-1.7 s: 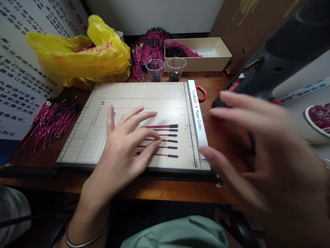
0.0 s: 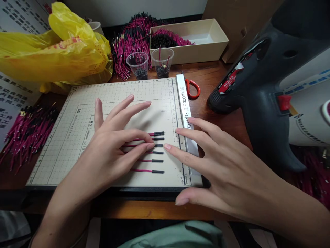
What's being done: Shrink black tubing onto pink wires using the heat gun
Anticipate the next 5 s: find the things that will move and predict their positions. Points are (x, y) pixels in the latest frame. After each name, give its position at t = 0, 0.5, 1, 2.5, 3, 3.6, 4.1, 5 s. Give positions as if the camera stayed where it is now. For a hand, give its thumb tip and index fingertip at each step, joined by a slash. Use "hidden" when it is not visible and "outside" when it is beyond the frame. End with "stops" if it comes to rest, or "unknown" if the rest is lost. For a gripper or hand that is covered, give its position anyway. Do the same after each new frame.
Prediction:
left hand: (149, 141)/(151, 146) (151, 139)/(152, 147) (151, 140)/(151, 146) (151, 132)/(154, 141) (151, 131)/(154, 142) (151, 132)/(154, 142) (151, 132)/(154, 143) (150, 139)/(153, 149)
right hand: (174, 203)/(167, 147) (173, 203)/(167, 147) (174, 206)/(167, 147) (175, 181)/(167, 141) (176, 181)/(167, 140) (176, 183)/(167, 140) (176, 179)/(169, 141) (174, 195)/(166, 146)

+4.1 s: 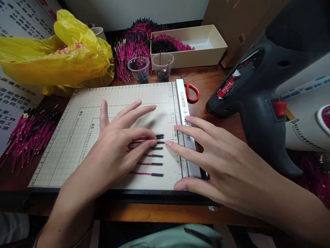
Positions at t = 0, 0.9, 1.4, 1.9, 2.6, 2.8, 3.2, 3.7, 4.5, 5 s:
pink wire with black tubing: (157, 136) (157, 136) (157, 136) (157, 136) (156, 136) (155, 136) (155, 131) stops
pink wire with black tubing: (157, 142) (155, 143) (156, 143) (148, 141) stops
pink wire with black tubing: (152, 148) (156, 149) (142, 149) stops
left hand: (151, 136)/(154, 146) (150, 143)/(153, 152) (151, 139)/(152, 145) (155, 85)/(145, 101) (155, 133)/(153, 136) (153, 134)/(152, 138) (152, 129)/(152, 135) (153, 130)/(152, 134) (154, 134)/(153, 137) (156, 134)/(154, 137)
right hand: (175, 183)/(168, 144) (173, 199)/(165, 150) (174, 177)/(168, 146) (172, 179)/(167, 146) (172, 173)/(167, 141) (173, 175)/(167, 143) (173, 163)/(168, 135) (175, 171)/(167, 138) (175, 174)/(167, 140) (175, 174)/(167, 141)

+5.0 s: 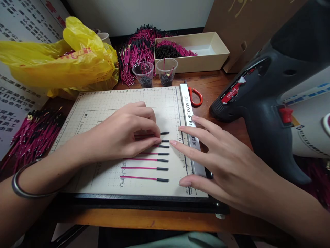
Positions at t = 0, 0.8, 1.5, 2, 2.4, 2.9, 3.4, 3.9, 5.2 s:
pink wire with black tubing: (161, 134) (161, 134) (161, 134) (161, 134) (162, 133) (163, 134) (163, 133) (162, 134) (151, 133)
left hand: (161, 138)/(158, 142) (161, 137)/(158, 142) (161, 138)/(159, 142) (162, 139)/(158, 142) (162, 133)/(156, 136) (164, 131)/(161, 135) (164, 131)/(161, 135) (164, 131)/(161, 135) (162, 137)/(158, 136)
right hand: (181, 180)/(172, 145) (180, 181)/(172, 145) (180, 180)/(172, 145) (181, 181)/(172, 144) (178, 166)/(172, 136) (177, 163)/(170, 135) (176, 164)/(170, 136) (178, 165)/(172, 136) (182, 184)/(174, 149)

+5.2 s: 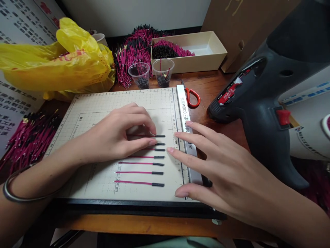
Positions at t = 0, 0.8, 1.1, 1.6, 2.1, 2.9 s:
black heat gun: (272, 81) (272, 81) (272, 81) (301, 51) outside (288, 37)
left hand: (157, 140)/(153, 139) (157, 140)/(152, 138) (154, 132)/(150, 133) (97, 151)/(104, 155) (94, 153)/(102, 152) (95, 155)/(104, 154)
right hand: (176, 189)/(169, 153) (174, 193)/(168, 153) (206, 152)/(204, 117) (260, 138)/(270, 100) (257, 137)/(264, 105) outside/(235, 45)

